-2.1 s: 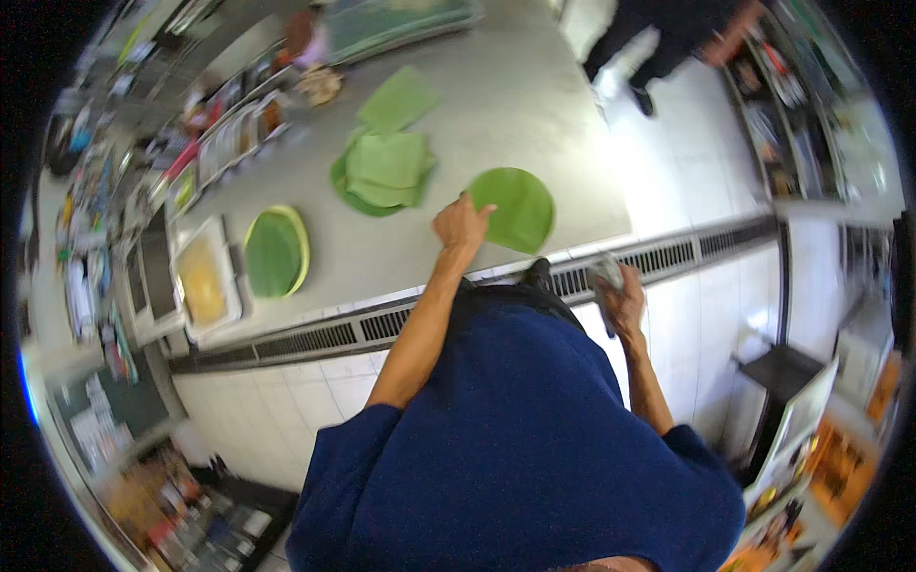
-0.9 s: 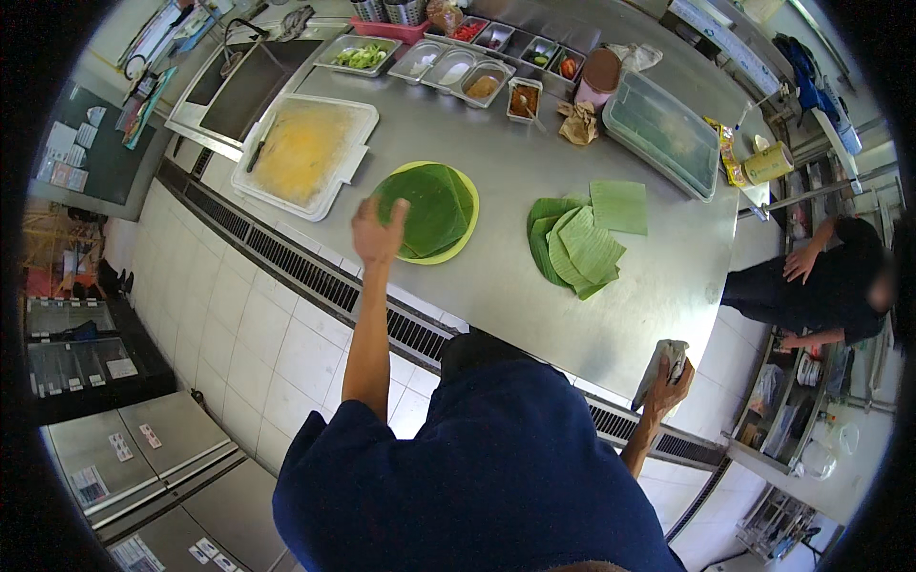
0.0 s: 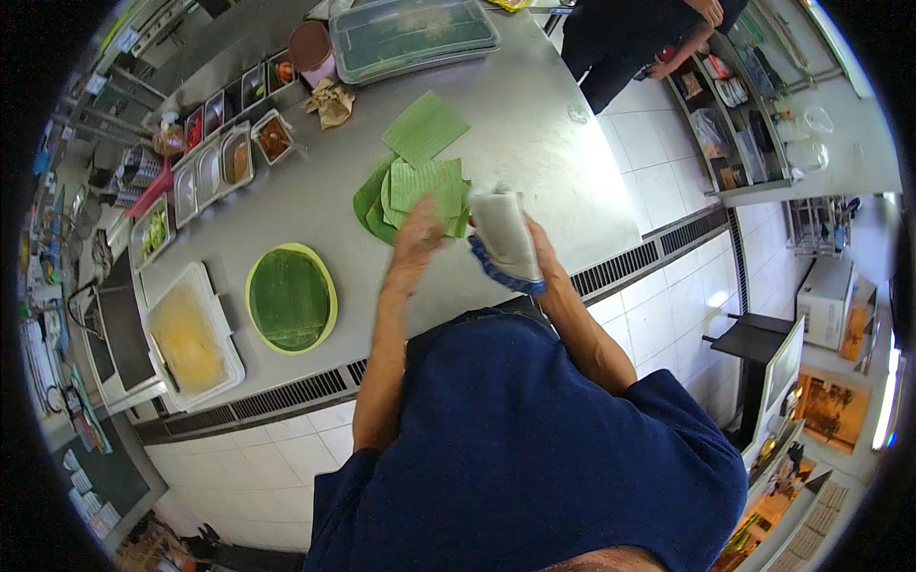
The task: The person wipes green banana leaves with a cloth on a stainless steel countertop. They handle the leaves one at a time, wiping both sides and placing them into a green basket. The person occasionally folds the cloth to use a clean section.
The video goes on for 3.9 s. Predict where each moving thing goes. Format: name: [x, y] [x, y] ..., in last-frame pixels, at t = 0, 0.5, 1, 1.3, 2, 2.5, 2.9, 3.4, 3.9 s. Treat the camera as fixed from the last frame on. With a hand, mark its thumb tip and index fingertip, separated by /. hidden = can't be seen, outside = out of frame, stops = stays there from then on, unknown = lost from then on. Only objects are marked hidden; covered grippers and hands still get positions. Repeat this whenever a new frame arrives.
grey cloth with blue trim: [504, 237] [512, 207] [527, 208] [505, 225] [495, 231] [503, 216] [510, 200] [539, 155] [520, 175]
left hand: [438, 222]/[434, 200] [471, 193]/[468, 199] [490, 235]/[504, 201] [471, 238]/[484, 198] [455, 229]/[460, 201] [452, 211]/[459, 194] [436, 211]/[459, 199] [405, 114]/[471, 112] [476, 126]/[516, 134]
right hand: [518, 198]/[480, 209] [560, 172]/[547, 180] [584, 193]/[525, 204] [540, 197]/[512, 186] [543, 212]/[535, 194] [550, 188]/[551, 152] [541, 173]/[527, 117] [648, 124]/[632, 89] [575, 154]/[526, 149]

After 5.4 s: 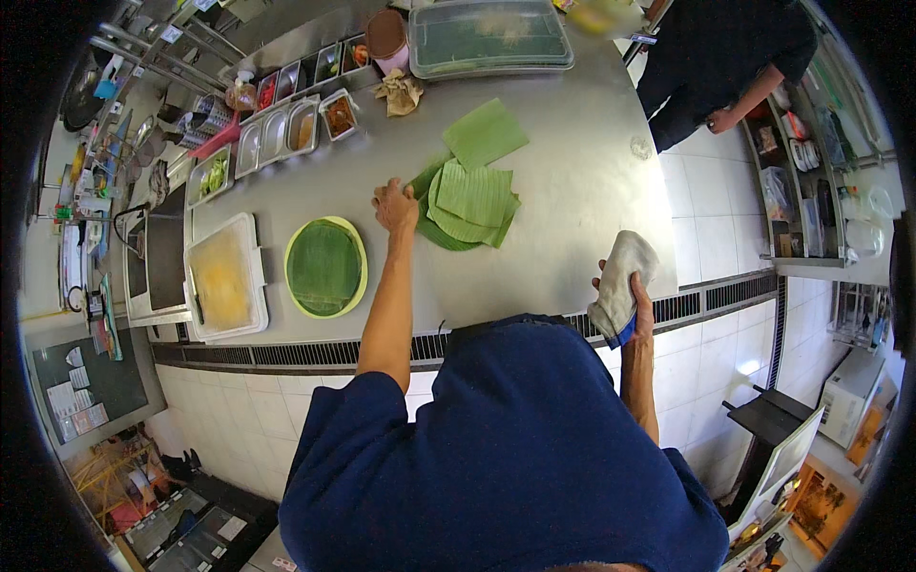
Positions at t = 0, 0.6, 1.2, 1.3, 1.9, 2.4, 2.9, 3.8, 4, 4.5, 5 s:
grey cloth with blue trim: [623, 283] [631, 285] [666, 295] [657, 291] [540, 260] [562, 212] [625, 192] [545, 247] [561, 213] [584, 254] [660, 284]
round banana leaf: [434, 197] [375, 144] [562, 242] [562, 242] [570, 245] [565, 250] [572, 250] [564, 263] [559, 269] [561, 265] [566, 260]
left hand: [414, 188]/[394, 182] [362, 132]/[361, 118] [527, 217]/[517, 198] [541, 256]/[536, 230] [550, 310]/[559, 290] [556, 309]/[567, 288] [557, 296]/[570, 281] [554, 291]/[537, 284] [554, 298]/[537, 287] [556, 293]/[539, 283] [567, 225]/[573, 199]
right hand: [639, 274]/[613, 259] [670, 280]/[629, 261] [696, 291]/[677, 275] [683, 283]/[670, 272] [549, 267]/[542, 257] [577, 230]/[570, 214] [625, 199]/[633, 187] [567, 257]/[558, 242] [575, 229]/[567, 216] [594, 267]/[589, 249] [667, 275]/[670, 275]

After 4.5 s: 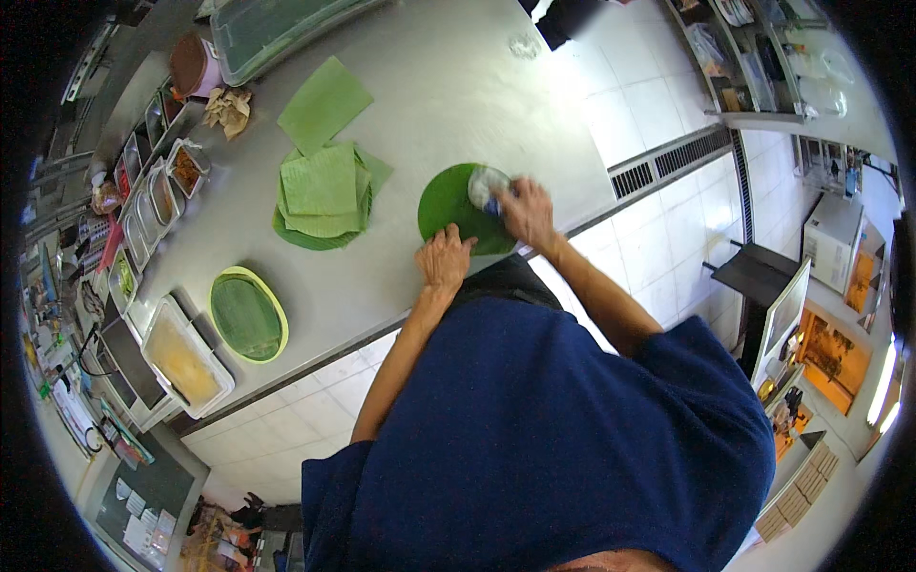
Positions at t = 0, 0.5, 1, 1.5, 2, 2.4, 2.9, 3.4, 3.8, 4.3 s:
grey cloth with blue trim: [490, 190] [590, 195] [618, 209] [480, 186] [450, 179] [451, 209] [445, 200] [477, 196] [560, 134] [597, 238]
round banana leaf: [468, 209] [473, 202] [536, 190] [480, 201] [482, 197] [484, 189] [483, 188] [481, 193] [483, 196] [473, 186]
left hand: [474, 240]/[452, 236] [459, 165]/[452, 136] [490, 193]/[494, 184] [479, 265]/[483, 245] [482, 269]/[488, 245] [484, 268]/[489, 242] [484, 273]/[489, 245] [483, 269]/[487, 242] [482, 259]/[491, 236] [461, 205]/[450, 174]
right hand: [506, 199]/[493, 184] [596, 185]/[601, 181] [633, 198]/[631, 193] [489, 197]/[484, 177] [470, 186]/[458, 177] [470, 209]/[453, 197] [462, 208]/[446, 195] [493, 213]/[485, 198] [558, 126]/[570, 120] [621, 226]/[591, 216]

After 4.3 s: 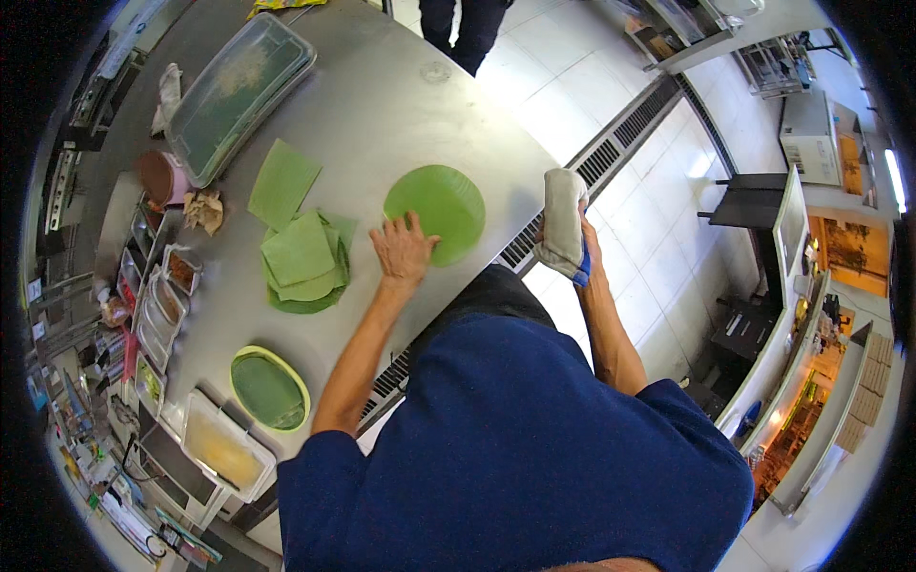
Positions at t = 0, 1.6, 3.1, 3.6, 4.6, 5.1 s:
grey cloth with blue trim: [564, 222] [453, 226] [488, 210] [494, 242] [520, 226] [522, 217]
round banana leaf: [435, 214] [436, 227] [269, 391] [267, 400] stops
round banana leaf: hidden hidden hidden [289, 293] [223, 287] [418, 245]
left hand: [430, 235]/[411, 211] [465, 266]/[433, 257] [279, 375]/[249, 376] [287, 282]/[273, 280] [197, 294]/[197, 297] [434, 251]/[428, 250]
right hand: [582, 201]/[551, 204] [471, 232]/[457, 220] [500, 198]/[471, 204] [509, 213]/[462, 232] [542, 195]/[497, 214] [533, 197]/[501, 202]

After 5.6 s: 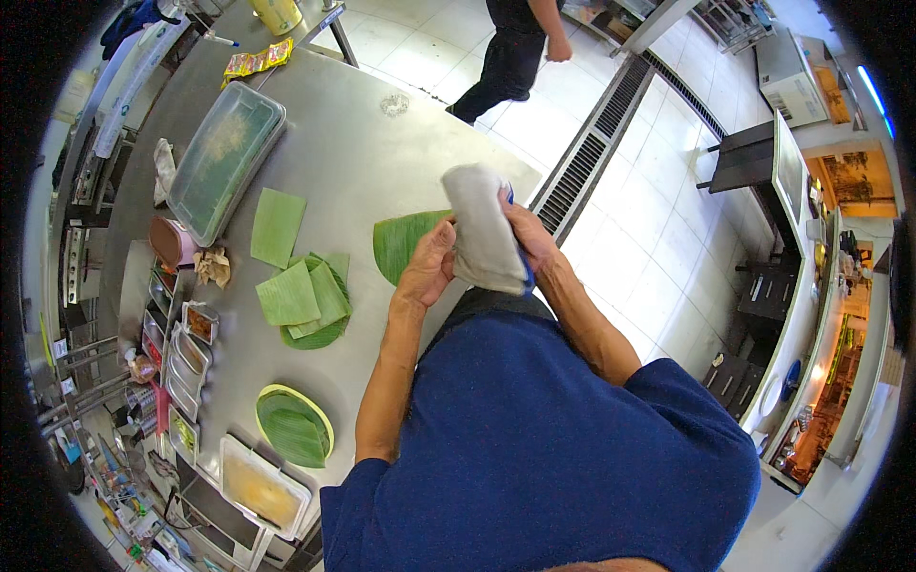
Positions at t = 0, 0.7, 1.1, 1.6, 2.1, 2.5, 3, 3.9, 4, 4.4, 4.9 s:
grey cloth with blue trim: [484, 229] [463, 241] [441, 245] [454, 209] [438, 257] [396, 238] [367, 219] [441, 224] [440, 186] [533, 202] [578, 231]
round banana leaf: [411, 243] [411, 243] [411, 243] [411, 243] [411, 243] [363, 273] [362, 259] [397, 253] [401, 252] [418, 247] [392, 232]
left hand: [455, 225]/[467, 219] [388, 236]/[413, 216] [394, 236]/[420, 213] [417, 233]/[398, 220] [457, 252]/[449, 242] [447, 307]/[429, 285] [453, 310]/[443, 287] [452, 310]/[442, 288] [450, 311]/[440, 288] [398, 228]/[395, 212] [398, 257]/[398, 267]
right hand: [498, 195]/[479, 201] [498, 159]/[456, 177] [486, 204]/[465, 201] [461, 223]/[460, 220] [455, 276]/[455, 232] [413, 246]/[410, 221] [376, 223]/[382, 204] [454, 241]/[455, 218] [448, 203]/[455, 185] [533, 203]/[543, 204] [583, 226]/[578, 235]

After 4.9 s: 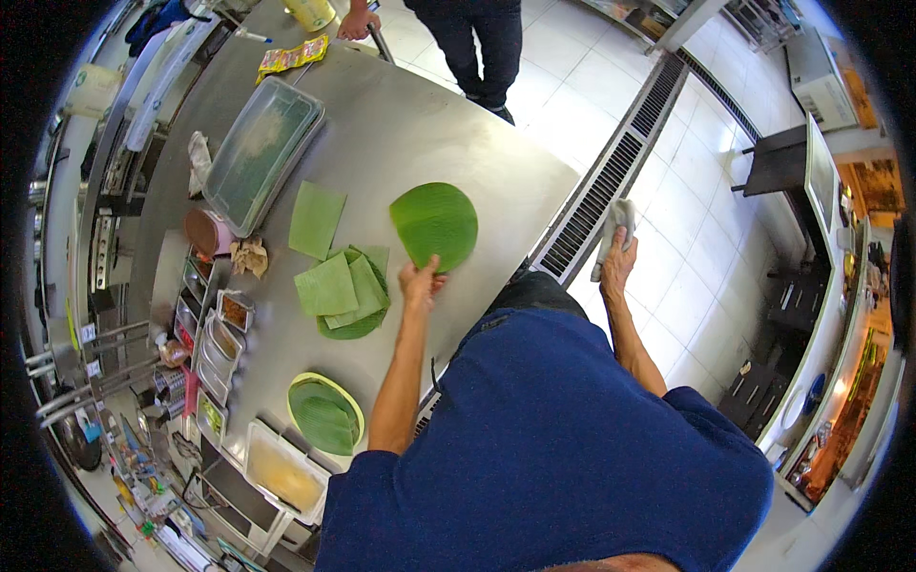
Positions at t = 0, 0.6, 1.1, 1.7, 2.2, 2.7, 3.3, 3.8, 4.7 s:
grey cloth with blue trim: [615, 232] [437, 236] [452, 208] [522, 165] [599, 206] [548, 172] [423, 201] [457, 229] [471, 222]
round banana leaf: [434, 226] [456, 245] [461, 248] [458, 244] [463, 236] [476, 238] [469, 238] [470, 233] [457, 277]
left hand: [438, 250]/[438, 260] [495, 291]/[483, 265] [496, 293]/[484, 266] [450, 256]/[434, 233] [440, 227]/[438, 214] [473, 292]/[471, 273] [498, 296]/[491, 275] [501, 298]/[495, 277] [433, 207]/[432, 207]
right hand: [621, 227]/[615, 235] [459, 233]/[448, 213] [466, 218]/[459, 194] [527, 170]/[534, 161] [606, 201]/[598, 197] [549, 170]/[547, 168] [433, 214]/[439, 193] [468, 242]/[475, 224] [490, 185]/[485, 198]

